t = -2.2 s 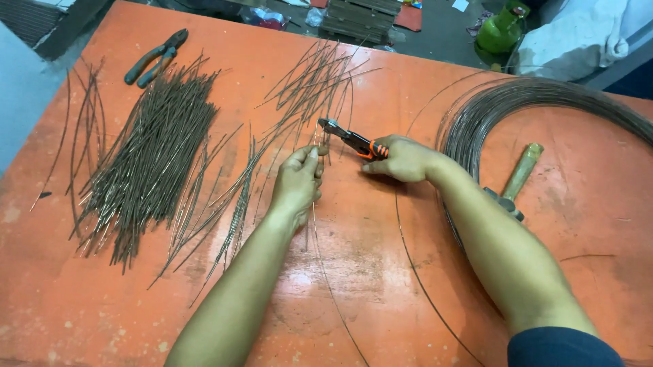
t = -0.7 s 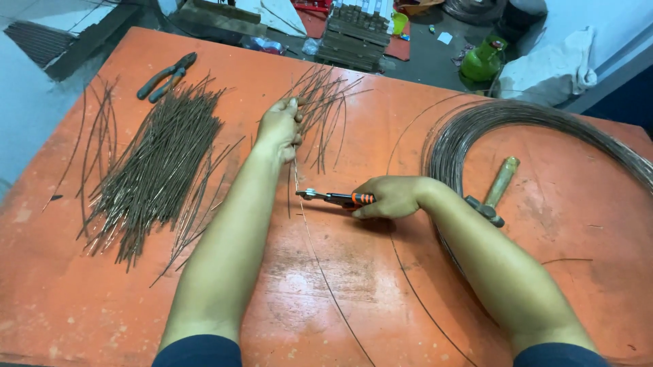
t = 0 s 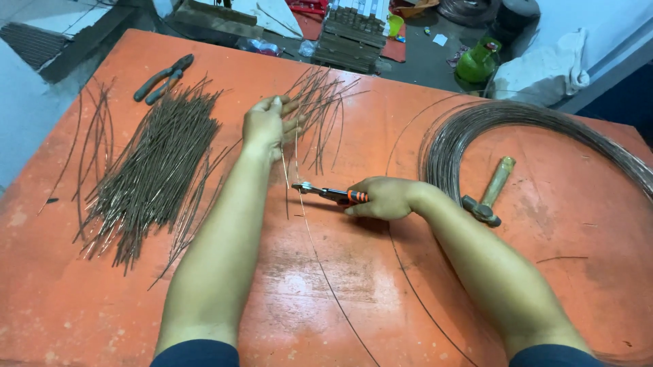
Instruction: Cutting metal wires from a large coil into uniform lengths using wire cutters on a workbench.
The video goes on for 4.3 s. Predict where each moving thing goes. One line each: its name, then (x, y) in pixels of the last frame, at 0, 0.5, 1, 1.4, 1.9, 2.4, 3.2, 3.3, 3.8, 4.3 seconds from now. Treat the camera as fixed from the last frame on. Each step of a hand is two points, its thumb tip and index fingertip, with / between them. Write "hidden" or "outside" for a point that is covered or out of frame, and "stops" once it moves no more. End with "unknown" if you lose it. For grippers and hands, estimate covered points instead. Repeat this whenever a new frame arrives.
orange and black wire cutters: (337, 195) (349, 152) (342, 155) (340, 154) (336, 156) (339, 159) (335, 197) (334, 197) (335, 194) (349, 154)
long wire strand from the coil: (322, 270) (351, 258) (339, 273) (336, 272) (337, 279) (344, 273) (354, 275) (352, 274) (355, 273) (390, 265)
short wire piece: (282, 143) (319, 178) (305, 186) (301, 188) (303, 193) (279, 176) (274, 138) (277, 139) (269, 143) (328, 208)
left hand: (277, 99)/(284, 97) (307, 167)/(318, 165) (302, 166)/(315, 165) (298, 165)/(310, 165) (298, 168)/(309, 167) (270, 143)/(281, 141) (265, 106)/(276, 104) (268, 106)/(281, 105) (256, 106)/(266, 104) (322, 178)/(334, 176)
right hand: (347, 212)/(348, 208) (353, 169)/(360, 171) (350, 172)/(359, 174) (347, 172)/(359, 172) (343, 176)/(355, 175) (350, 182)/(354, 181) (348, 216)/(348, 209) (349, 215)/(348, 209) (349, 216)/(352, 208) (356, 177)/(361, 174)

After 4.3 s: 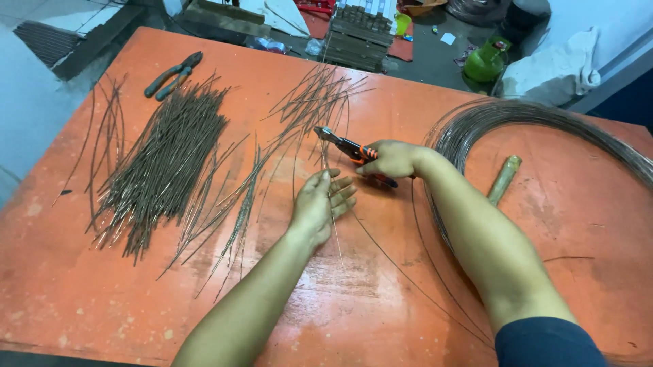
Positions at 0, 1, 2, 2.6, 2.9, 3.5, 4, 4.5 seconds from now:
orange and black wire cutters: (353, 151) (352, 155) (349, 155) (352, 157) (353, 186) (348, 208) (362, 176) (356, 160)
long wire strand from the coil: (393, 261) (353, 270) (354, 276) (364, 281) (359, 273) (374, 275) (406, 267) (407, 265)
short wire piece: (332, 204) (315, 198) (313, 195) (301, 176) (257, 154) (265, 130) (273, 166) (336, 201)
left hand: (326, 174)/(337, 172) (312, 168)/(322, 166) (310, 166)/(321, 165) (296, 156)/(308, 157) (246, 125)/(258, 124) (256, 103)/(269, 100) (261, 132)/(272, 131) (332, 182)/(344, 181)
right hand: (360, 174)/(364, 171) (357, 179)/(363, 174) (354, 175)/(365, 175) (358, 176)/(365, 175) (367, 208)/(372, 203) (362, 226)/(363, 218) (373, 196)/(372, 191) (363, 178)/(368, 177)

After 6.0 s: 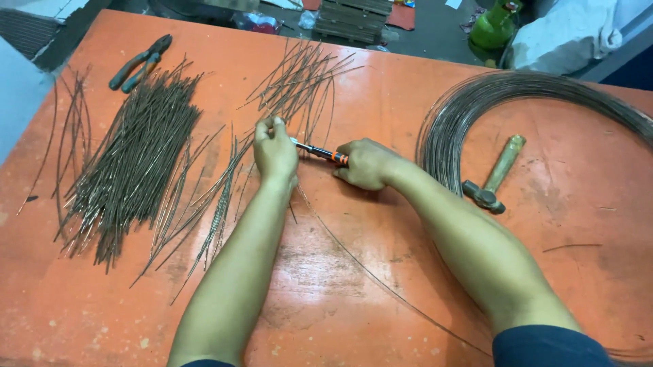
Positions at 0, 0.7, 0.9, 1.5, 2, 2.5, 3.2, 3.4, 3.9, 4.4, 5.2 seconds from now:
orange and black wire cutters: (326, 154) (325, 158) (328, 164) (336, 175) (347, 184) stops
long wire strand from the coil: (365, 269) (365, 272) (367, 284) (367, 284) (419, 302) (358, 234) (296, 230) (283, 224) (276, 223) (210, 196) (210, 200)
short wire piece: (284, 168) (284, 171) (277, 172) (289, 184) (294, 199) (311, 195) (182, 181) (118, 179) hidden hidden hidden
left hand: (280, 121)/(283, 122) (276, 128)/(279, 127) (267, 133)/(272, 134) (276, 145)/(287, 148) (281, 161)/(291, 166) (306, 165)/(313, 169) (184, 173)/(191, 175) (121, 164)/(128, 168) (77, 166)/(75, 170) (91, 155)/(45, 159) (50, 172)/(23, 160)
right hand: (336, 170)/(339, 167) (333, 173)/(336, 168) (338, 181)/(341, 173) (337, 199)/(349, 169) (339, 251)/(332, 246) (392, 259)/(375, 246) (301, 248)/(301, 250) (290, 239)/(288, 246) (277, 238)/(275, 247) (207, 213)/(215, 212) (204, 211)/(207, 220)

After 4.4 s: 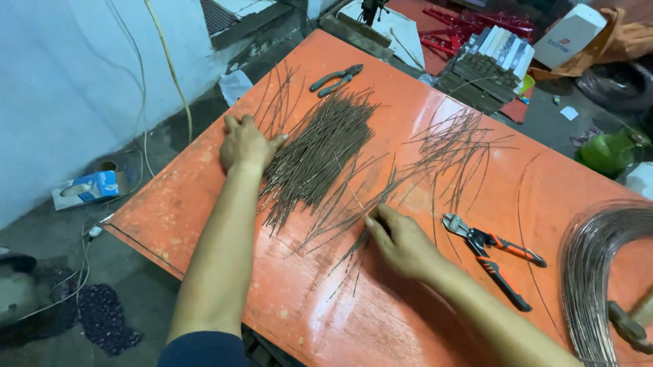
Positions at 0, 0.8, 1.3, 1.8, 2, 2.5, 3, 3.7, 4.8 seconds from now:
long wire strand from the coil: (362, 208) (355, 211) (354, 213) (386, 221) (388, 225) (402, 227) (405, 232) (404, 234) (421, 250)
small bunch of longer wires: (273, 107) (265, 114) (255, 116) stops
left hand: (285, 137)/(250, 126) (250, 138)/(236, 121) (241, 135)/(241, 130) (320, 154)/(299, 142) (315, 154)/(303, 142) (312, 156)/(305, 148) (320, 159)/(313, 141) (331, 171)/(328, 162) (341, 164)/(335, 159)
right hand: (367, 224)/(368, 225) (358, 220)/(353, 228) (358, 223)/(351, 229) (390, 233)/(382, 240) (392, 236)/(385, 242) (410, 237)/(399, 242) (412, 242)/(402, 245) (411, 242)/(402, 245) (431, 262)/(419, 265)

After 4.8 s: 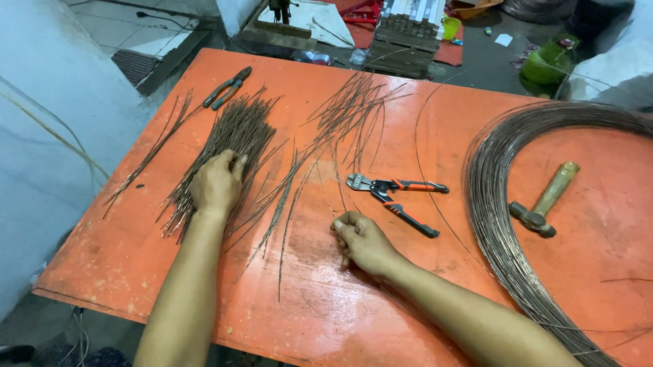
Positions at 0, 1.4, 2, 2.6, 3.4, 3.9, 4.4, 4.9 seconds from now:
orange and black wire cutters: (392, 195) (392, 195) (392, 195) (392, 195) (392, 195) (394, 185) (381, 205) (371, 217)
long wire strand from the coil: (335, 216) (348, 213) (356, 240) (344, 250) (364, 290) (365, 291) (359, 287) (361, 285)
short wire piece: hidden (334, 186) (321, 190) (324, 186) (321, 187) (319, 187) (310, 173) (301, 158)
left hand: (241, 164)/(237, 161) (333, 177)/(342, 176) (319, 166)/(326, 163) (326, 168)/(331, 162) (319, 164)/(324, 159) (318, 162)/(323, 156) (309, 154)/(314, 148) (300, 133)/(305, 127)
right hand: (337, 223)/(331, 230) (352, 218)/(345, 223) (358, 247)/(355, 260) (345, 253)/(343, 265) (386, 216)/(391, 207) (395, 202)/(405, 197) (387, 219)/(384, 216) (384, 234)/(372, 226)

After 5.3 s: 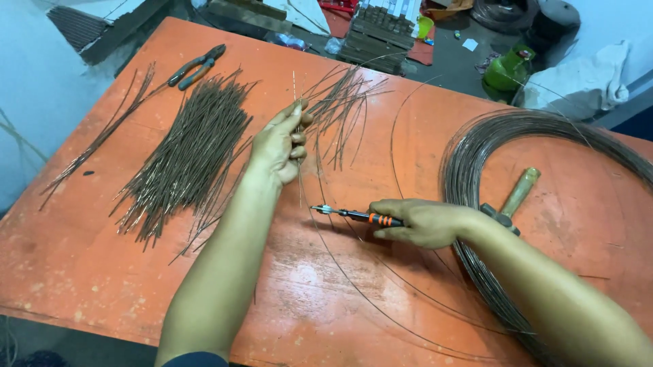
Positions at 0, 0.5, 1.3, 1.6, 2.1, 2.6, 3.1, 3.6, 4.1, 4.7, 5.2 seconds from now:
orange and black wire cutters: (363, 216) (359, 213) (346, 215) (351, 207) (357, 189) (352, 193) (350, 195) (347, 195) (344, 194) (355, 225) (371, 245)
long wire strand from the coil: (349, 280) (352, 278) (342, 285) (352, 285) (365, 293) (368, 305) (349, 315) (351, 319) (355, 317) (362, 316) (363, 309)
short wire piece: (298, 138) (308, 137) (295, 144) (276, 161) (314, 236) (318, 249) (315, 247) (317, 248) (316, 246) (306, 236) (307, 240)
left hand: (298, 109)/(303, 103) (310, 107)/(316, 101) (295, 117)/(298, 113) (278, 136)/(281, 132) (317, 198)/(324, 196) (311, 211)/(320, 208) (307, 210)/(317, 208) (306, 213)/(316, 211) (304, 212)/(313, 211) (289, 202)/(300, 201) (300, 204)/(309, 206)
right hand: (381, 232)/(363, 215) (376, 231)/(364, 214) (364, 238)/(357, 223) (368, 230)/(360, 216) (371, 210)/(367, 204) (363, 213)/(360, 205) (359, 214)/(356, 209) (355, 214)/(361, 211) (357, 216)/(364, 213) (364, 246)/(365, 220) (379, 275)/(378, 228)

